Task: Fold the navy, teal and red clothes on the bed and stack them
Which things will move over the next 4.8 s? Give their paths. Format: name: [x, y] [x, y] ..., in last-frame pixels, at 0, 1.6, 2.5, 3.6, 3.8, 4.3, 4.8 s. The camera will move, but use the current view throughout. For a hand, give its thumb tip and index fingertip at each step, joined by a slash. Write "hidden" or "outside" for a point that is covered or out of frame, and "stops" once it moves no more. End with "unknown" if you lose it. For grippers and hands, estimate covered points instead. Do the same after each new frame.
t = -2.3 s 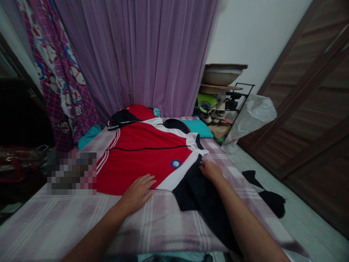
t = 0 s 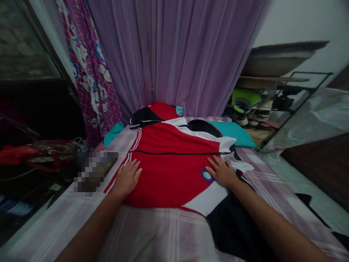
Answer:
red, navy and white zip-up track jacket: [177, 166] [180, 166] [177, 160] [177, 159] [175, 159] [174, 162] [174, 162]
left hand: [140, 170]/[141, 162] [130, 148]/[131, 147] [132, 155]/[132, 150] [130, 156]/[128, 150] [129, 155]/[130, 149] [149, 168]/[149, 159] [146, 172]/[144, 160]
right hand: [206, 167]/[205, 158] [224, 145]/[227, 140] [138, 133]/[140, 129] [149, 139]/[146, 133] [174, 145]/[172, 139] [184, 166]/[182, 157] [206, 168]/[203, 161]

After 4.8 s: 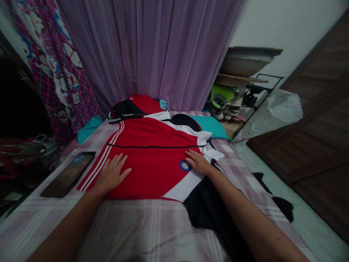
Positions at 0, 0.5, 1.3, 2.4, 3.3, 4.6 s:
red, navy and white zip-up track jacket: [155, 156] [155, 156] [159, 155] [164, 148] [161, 148] [164, 154]
left hand: [128, 169]/[126, 157] [127, 170]/[127, 168] [126, 170]/[127, 168] [118, 153]/[119, 149] [102, 162]/[100, 155] [133, 173]/[135, 163]
right hand: [187, 159]/[184, 153] [211, 197]/[208, 192] [213, 165]/[215, 160] [212, 124]/[211, 122] [213, 161]/[215, 162] [208, 139]/[206, 140]

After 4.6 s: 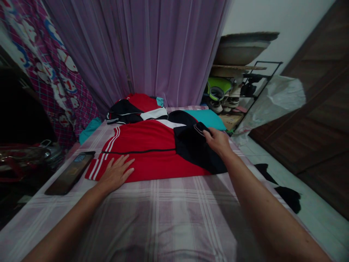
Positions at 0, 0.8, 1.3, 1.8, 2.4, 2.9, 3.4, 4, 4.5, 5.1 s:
left hand: [131, 169]/[133, 160] [131, 169]/[132, 158] [131, 154]/[126, 148] [105, 156]/[105, 151] [98, 167]/[101, 162] [134, 164]/[134, 154] [133, 163]/[134, 154] [136, 165]/[137, 155] [117, 161]/[117, 151] [137, 161]/[135, 152]
right hand: [203, 131]/[202, 132] [144, 118]/[142, 122] [189, 146]/[185, 137] [218, 161]/[213, 159] [223, 167]/[213, 162] [145, 159]/[147, 150] [201, 157]/[197, 150] [154, 158]/[153, 149] [181, 156]/[182, 148] [167, 158]/[167, 149]

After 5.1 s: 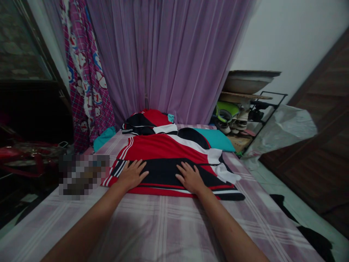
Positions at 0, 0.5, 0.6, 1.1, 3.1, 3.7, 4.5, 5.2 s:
red, navy and white zip-up track jacket: [169, 166] [169, 166] [169, 166] [169, 164] [167, 156] [168, 167] [169, 162] [171, 165]
left hand: [148, 172]/[146, 162] [147, 173]/[145, 162] [147, 173]/[145, 163] [139, 148]/[139, 149] [130, 138]/[135, 137] [130, 149]/[134, 151] [131, 143]/[129, 145] [125, 135]/[130, 136]
right hand: [177, 173]/[177, 164] [194, 171]/[194, 165] [195, 167]/[194, 165] [195, 137]/[196, 132] [204, 125]/[206, 122] [215, 157]/[208, 153] [214, 144]/[214, 147] [149, 159]/[151, 150]

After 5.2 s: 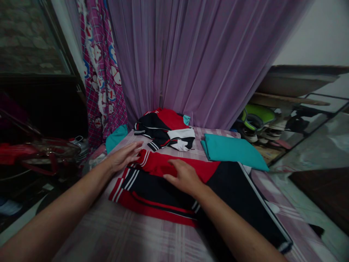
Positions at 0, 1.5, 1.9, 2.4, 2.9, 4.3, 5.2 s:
red, navy and white zip-up track jacket: [194, 191] [189, 190] [183, 189] [181, 190] [183, 190] [186, 187] [182, 186]
left hand: [139, 143]/[144, 143] [138, 151]/[138, 154] [137, 155]/[135, 148] [154, 164]/[152, 153] [159, 161]/[157, 152] [173, 164]/[171, 155] [174, 163]/[171, 155]
right hand: [165, 176]/[166, 162] [133, 165]/[130, 165] [194, 158]/[193, 154] [243, 169]/[244, 165] [248, 168]/[246, 165] [231, 175]/[226, 169] [229, 166]/[227, 161]

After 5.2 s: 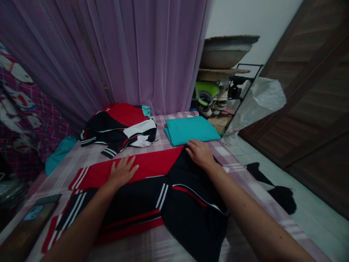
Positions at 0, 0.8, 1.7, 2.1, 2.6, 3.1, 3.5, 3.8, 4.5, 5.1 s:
left hand: [137, 166]/[134, 157] [101, 169]/[102, 162] [109, 175]/[111, 169] [102, 182]/[108, 180] [117, 173]/[116, 161] [117, 171]/[115, 160] [142, 176]/[147, 168] [163, 189]/[164, 182] [105, 161]/[104, 160] [117, 164]/[118, 156]
right hand: [188, 149]/[187, 144] [173, 161]/[172, 153] [162, 159]/[162, 155] [166, 165]/[163, 165] [177, 158]/[174, 151] [186, 156]/[185, 149] [205, 147]/[198, 149] [213, 155]/[204, 152] [195, 160]/[193, 151] [183, 148]/[181, 144]

